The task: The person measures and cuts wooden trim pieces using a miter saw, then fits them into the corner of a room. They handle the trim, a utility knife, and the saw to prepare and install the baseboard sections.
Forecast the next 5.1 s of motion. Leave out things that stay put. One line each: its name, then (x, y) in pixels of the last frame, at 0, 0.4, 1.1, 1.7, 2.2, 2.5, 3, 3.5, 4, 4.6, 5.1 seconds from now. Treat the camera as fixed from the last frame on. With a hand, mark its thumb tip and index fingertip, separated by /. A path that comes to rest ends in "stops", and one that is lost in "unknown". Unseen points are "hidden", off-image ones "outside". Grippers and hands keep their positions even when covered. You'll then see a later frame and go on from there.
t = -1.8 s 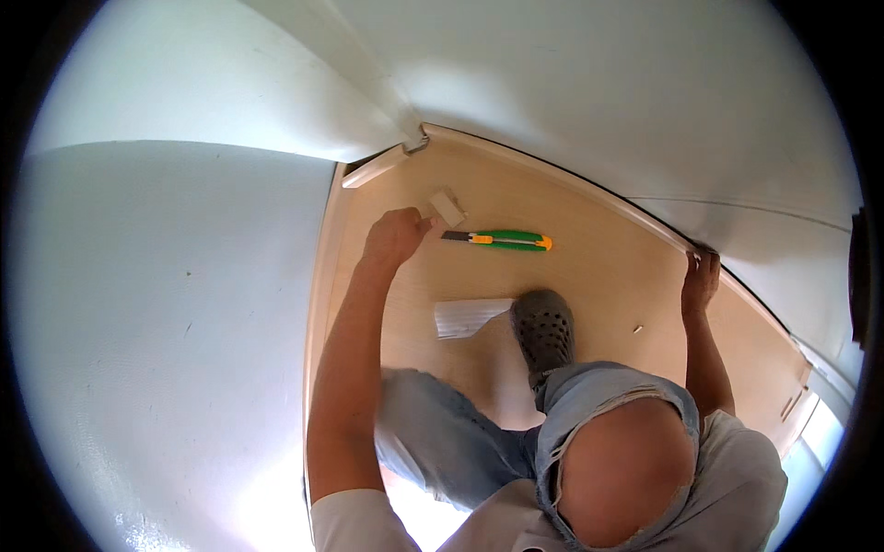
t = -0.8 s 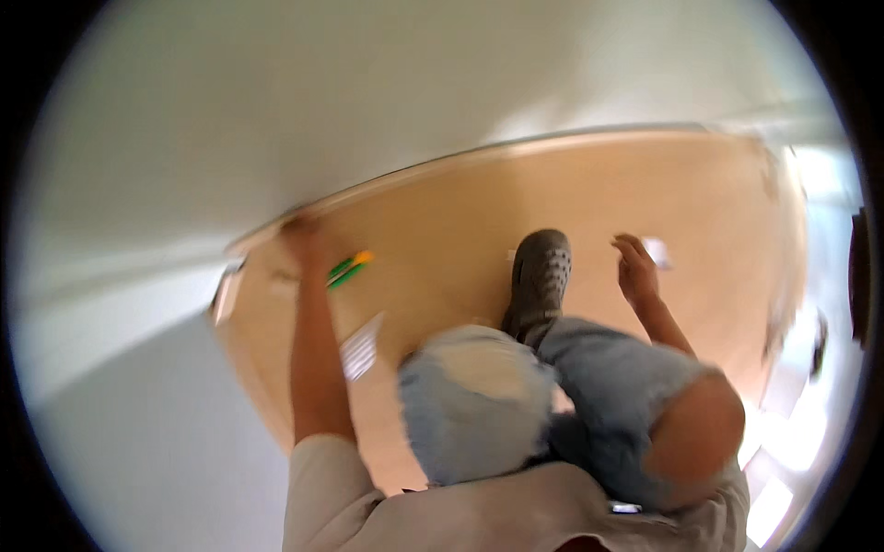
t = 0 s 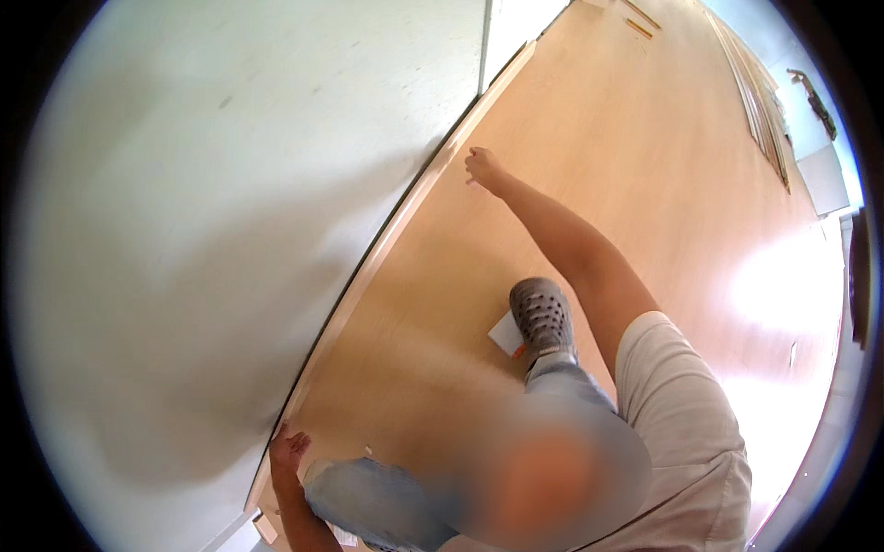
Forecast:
long wooden baseboard: (366, 273) (381, 243) (403, 214) (403, 218) (405, 216) (372, 241) (358, 299) (474, 185) (697, 1) outside outside
red pencil: (470, 181) (452, 156) (498, 96) (499, 97) (503, 96) hidden hidden hidden hidden hidden (830, 215)
left hand: (285, 421)/(291, 424) (293, 392)/(297, 391) (286, 407)/(295, 406) (283, 412)/(290, 413) (286, 408)/(291, 410) (320, 411)/(313, 405) (324, 373)/(327, 397) (333, 401)/(330, 389) (509, 346)/(464, 302) outside outside
right hand: (468, 158)/(464, 158) (450, 154)/(449, 160) (481, 98)/(480, 101) (481, 98)/(481, 100) (486, 98)/(486, 102) (462, 113)/(448, 108) (466, 141)/(458, 127) (534, 103)/(538, 95) unknown

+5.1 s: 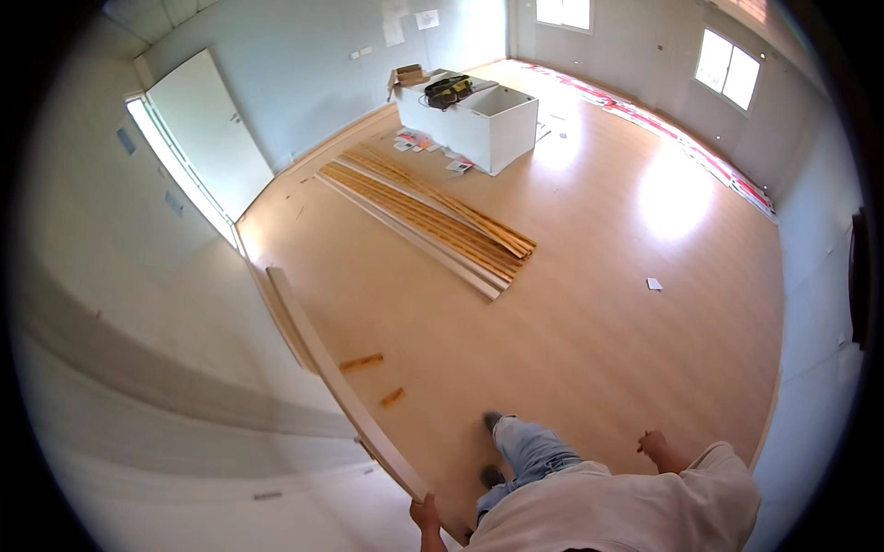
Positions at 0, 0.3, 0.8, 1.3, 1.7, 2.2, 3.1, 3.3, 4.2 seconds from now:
long wooden baseboard: (380, 444) (355, 393) (327, 309) (269, 222) (261, 212) (247, 212) (217, 213) (210, 212) (138, 227)
red pencil: (641, 447) (571, 412) (364, 287) (219, 180) (219, 161) (207, 159) (183, 150) (184, 143) (196, 204)
left hand: (432, 494)/(426, 491) (391, 432)/(385, 438) (355, 351)/(351, 360) (277, 230)/(276, 234) (268, 212)/(269, 219) (254, 208)/(255, 217) (224, 204)/(225, 211) (217, 203)/(218, 209) (133, 227)/(133, 234)
right hand: (640, 439)/(639, 445) (586, 410)/(589, 408) (262, 235)/(255, 240) (217, 174)/(219, 182) (220, 157)/(224, 162) (207, 154)/(210, 159) (183, 147)/(186, 150) (183, 142)/(185, 146) (194, 207)/(196, 207)

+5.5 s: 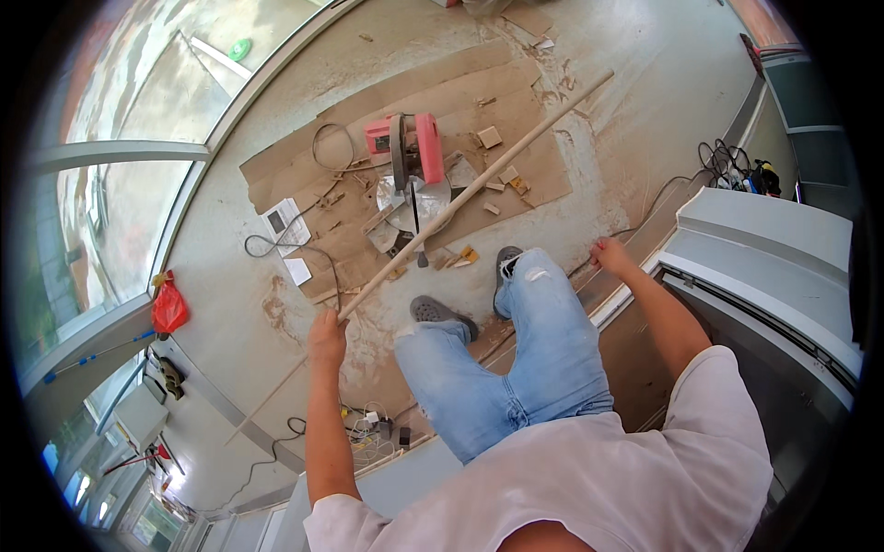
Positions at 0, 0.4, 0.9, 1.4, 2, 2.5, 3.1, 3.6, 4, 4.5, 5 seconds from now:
long wooden baseboard: (394, 262) (381, 244) (367, 224) (377, 218) (379, 216) (375, 221) (373, 227) (370, 230) (369, 230) (367, 232) (361, 236)
red pencil: (598, 250) (486, 208) (436, 254) (426, 252) (462, 235) hidden hidden hidden hidden hidden hidden
red and silver miter saw: (410, 175) (410, 175) (410, 175) (412, 171) (410, 176) (407, 173) (401, 184) (402, 193) (404, 201) stops
left hand: (346, 318)/(338, 313) (341, 291)/(337, 288) (331, 270)/(326, 265) (375, 226)/(374, 221) (378, 222)/(375, 218) (379, 222)/(375, 218) (388, 216)/(384, 211) stops
right hand: (592, 246)/(594, 254) (483, 223)/(488, 226) (431, 263)/(433, 258) (421, 261)/(420, 253) (457, 242)/(459, 237) (469, 153)/(465, 139) (443, 102)/(437, 99) (391, 139)/(394, 130) (402, 156)/(403, 143) (404, 160)/(406, 147) (439, 181)/(440, 164)

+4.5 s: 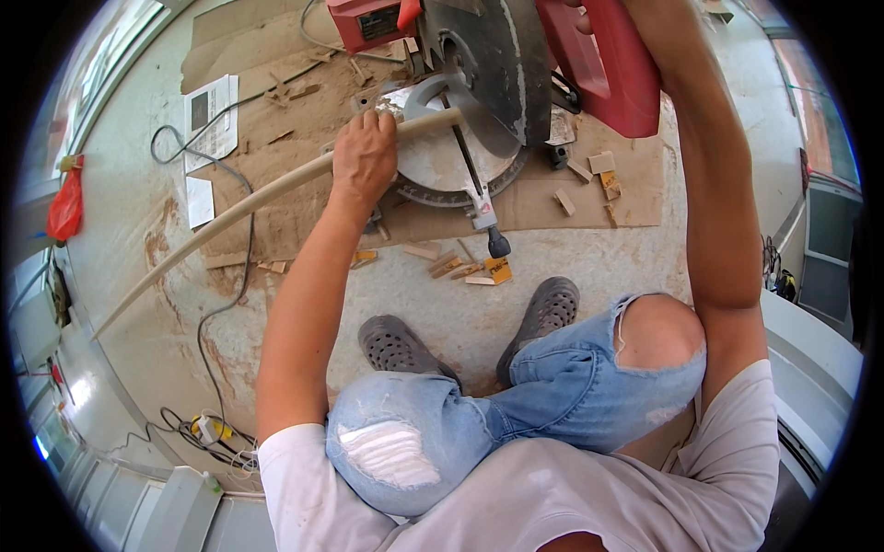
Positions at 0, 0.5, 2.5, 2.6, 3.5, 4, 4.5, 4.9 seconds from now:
long wooden baseboard: (331, 161) (317, 167) (288, 181) (282, 186) (481, 253) (480, 157) (492, 158) (520, 167)
left hand: (395, 141)/(386, 126) (392, 140)/(386, 129) (287, 194)/(274, 188) (279, 203)/(265, 199) (428, 326)/(411, 316) (511, 288)/(504, 283) (516, 291)/(509, 287) (493, 307)/(488, 305)
right hand: outside (603, 63)/(607, 38) (611, 219)/(610, 210) (614, 211)/(613, 205) (588, 227)/(580, 215) (684, 134)/(685, 123) (679, 151)/(680, 140) (689, 155)/(688, 146)

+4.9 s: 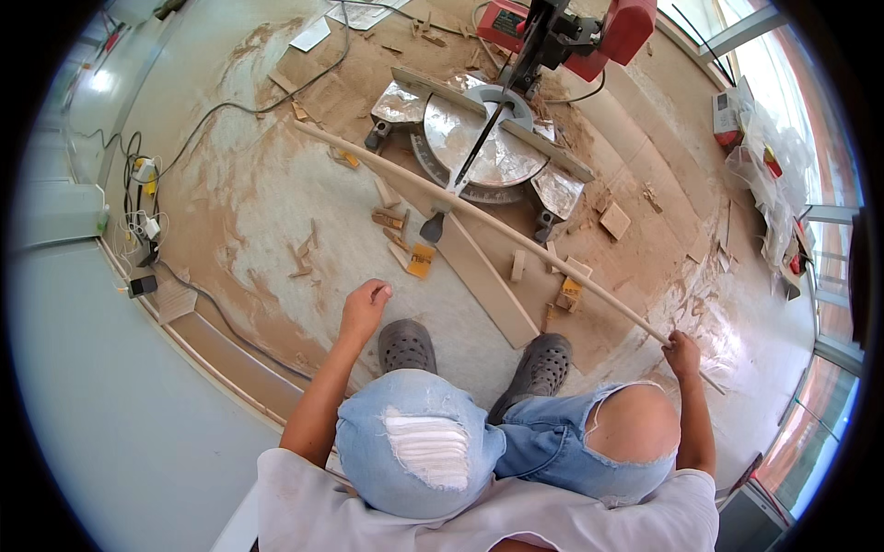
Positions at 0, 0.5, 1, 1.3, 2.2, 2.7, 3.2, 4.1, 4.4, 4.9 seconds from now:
long wooden baseboard: (518, 237) (565, 239) (618, 226) (623, 230) (603, 197) (602, 191) (599, 190) (607, 188) (614, 193) (610, 195)
red and silver miter saw: (500, 99) (500, 99) (497, 106) (498, 104) (493, 107) (490, 103) (489, 100) (478, 105) (488, 102) (488, 97)
left hand: (391, 290)/(390, 288) (424, 254)/(411, 239) (435, 231)/(418, 223) (445, 222)/(427, 209) (493, 223)/(474, 228) (493, 228)/(474, 226) (492, 232)/(477, 235) (518, 228)/(495, 230) (526, 229)/(504, 231) (521, 232)/(503, 235)
right hand: (662, 345)/(667, 338) (644, 312)/(651, 307) (679, 308)/(688, 308) (650, 269)/(658, 262) (584, 194)/(591, 179) (585, 194)/(593, 181) (582, 192)/(592, 183) (575, 184)/(591, 179) (578, 184)/(593, 178) (581, 192)/(596, 181)

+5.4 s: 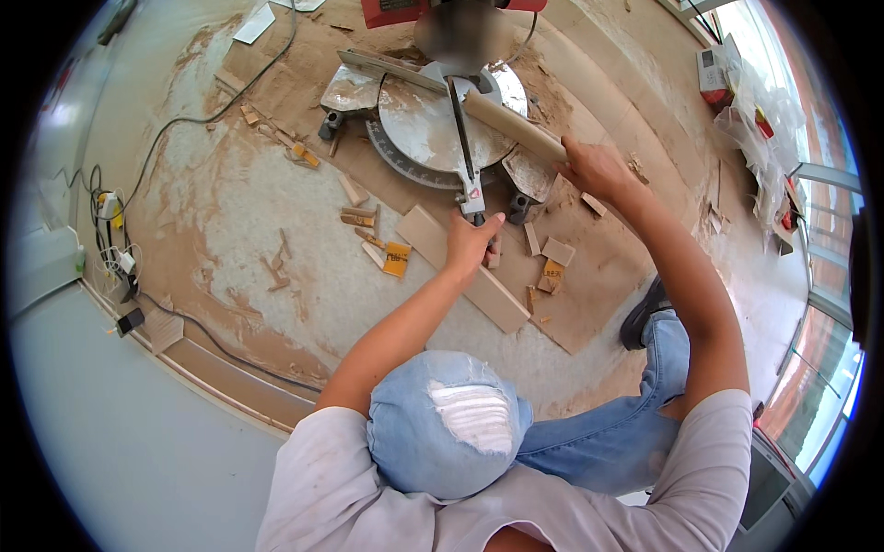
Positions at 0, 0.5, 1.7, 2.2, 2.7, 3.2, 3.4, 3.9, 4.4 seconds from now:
long wooden baseboard: (587, 166) (588, 164) (603, 181) (602, 182) (602, 180) (598, 178) (600, 180) stops
red and silver miter saw: (452, 80) (451, 86) (465, 65) (508, 64) (543, 81) (525, 78) (541, 81) (542, 88) (559, 101)
right hand: (559, 167)/(573, 153) (555, 161)/(569, 152) (537, 155)/(553, 147) stops

